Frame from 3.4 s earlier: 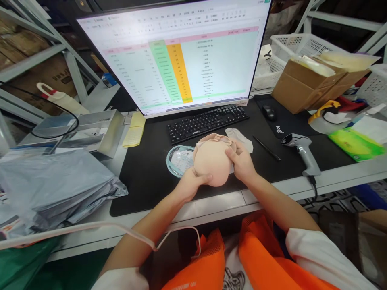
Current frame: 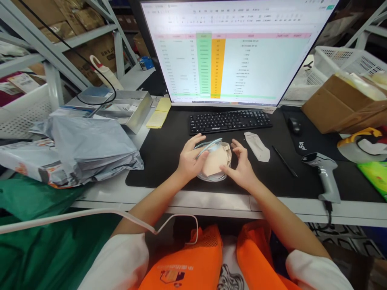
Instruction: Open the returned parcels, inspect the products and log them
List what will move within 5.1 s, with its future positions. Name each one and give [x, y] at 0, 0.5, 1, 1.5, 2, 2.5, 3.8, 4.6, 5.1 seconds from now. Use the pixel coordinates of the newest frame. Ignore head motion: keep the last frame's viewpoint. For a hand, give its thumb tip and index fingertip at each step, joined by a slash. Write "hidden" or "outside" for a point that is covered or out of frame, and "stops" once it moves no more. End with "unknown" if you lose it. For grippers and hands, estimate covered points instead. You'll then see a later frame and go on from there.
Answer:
clear zip pouch with light blue trim: [212, 158] [216, 148] [224, 156] [224, 158] [226, 158] [223, 161] [235, 187] [234, 181] [229, 190]
folded beige bra: [216, 160] [225, 159] [221, 163] [224, 158] [225, 158] [224, 160] [234, 191] [234, 186] [229, 193]
left hand: [206, 151]/[211, 149] [213, 153]/[217, 146] [219, 167]/[217, 145] [213, 162]/[217, 147] [215, 165]/[217, 148] [215, 168]/[216, 147] [229, 200]/[225, 167] [229, 186]/[223, 160] [218, 185]/[213, 163]
right hand: [218, 168]/[225, 148] [232, 160]/[231, 158] [231, 177]/[229, 161] [227, 165]/[228, 153] [220, 163]/[220, 152] [242, 169]/[237, 162] [250, 186]/[246, 178] [261, 190]/[249, 160] [265, 204]/[255, 175]

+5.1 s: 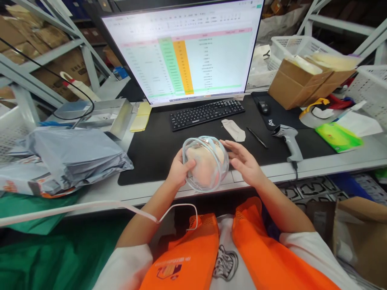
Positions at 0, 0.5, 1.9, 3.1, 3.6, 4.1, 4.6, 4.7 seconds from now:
clear zip pouch with light blue trim: [206, 164] [209, 171] [200, 149] [217, 152] [220, 152] [222, 153] [222, 154] [218, 154]
folded beige bra: [205, 165] [208, 173] [201, 151] hidden hidden hidden hidden hidden
left hand: [195, 160]/[193, 147] [200, 175]/[195, 154] [195, 150]/[186, 141] [220, 165]/[216, 150] [228, 166]/[225, 151] [228, 165]/[223, 153] [217, 168]/[216, 159] [211, 167]/[211, 160]
right hand: [230, 163]/[222, 145] [227, 164]/[224, 163] [220, 163]/[224, 145] [222, 159]/[228, 161] [229, 157]/[237, 158] [236, 153]/[235, 153] [230, 152]/[238, 153] [228, 148]/[234, 150]

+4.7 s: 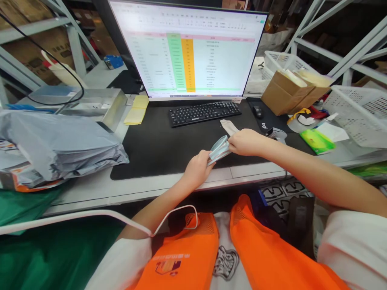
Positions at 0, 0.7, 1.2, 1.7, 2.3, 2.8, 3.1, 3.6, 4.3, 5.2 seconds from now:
clear zip pouch with light blue trim: [220, 150] [202, 151] [203, 149] [198, 148] [203, 148] [207, 147] [206, 148] [203, 149] [171, 163] [56, 259]
folded beige bra: hidden [203, 153] [203, 152] [198, 152] [205, 151] [205, 152] [205, 153] [205, 155] [172, 166] [58, 259]
left hand: [213, 162]/[212, 155] [200, 151]/[199, 136] [197, 152]/[203, 141] [193, 155]/[194, 143] [198, 155]/[201, 143] [202, 159]/[208, 150] [203, 158]/[208, 148] [198, 158]/[200, 147] [166, 166]/[172, 154] outside
right hand: [230, 144]/[235, 146] [196, 135]/[201, 141] [203, 135]/[209, 139] [204, 144]/[201, 142] [209, 138]/[206, 136] [207, 155]/[212, 159] [206, 141]/[214, 145] [205, 138]/[208, 142] [184, 154]/[194, 156] [183, 168]/[188, 168]

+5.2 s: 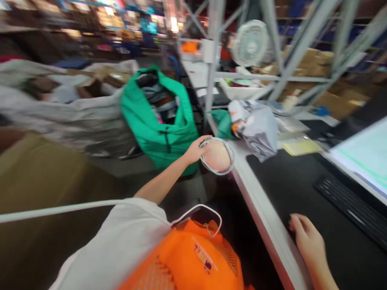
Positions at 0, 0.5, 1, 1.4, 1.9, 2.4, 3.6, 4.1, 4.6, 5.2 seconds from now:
right hand: [291, 215]/[289, 220] [285, 215]/[283, 216] outside outside outside outside outside outside outside outside

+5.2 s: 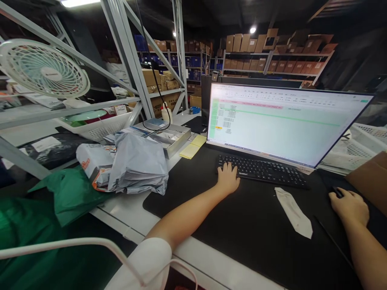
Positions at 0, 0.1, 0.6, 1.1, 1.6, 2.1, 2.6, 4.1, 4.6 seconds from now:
left hand: [239, 178]/[236, 167] [239, 178]/[236, 167] [239, 178]/[236, 167] [240, 178]/[235, 168] [240, 178]/[237, 168] [240, 178]/[237, 168] [240, 178]/[239, 169] [151, 151]/[144, 143] unknown

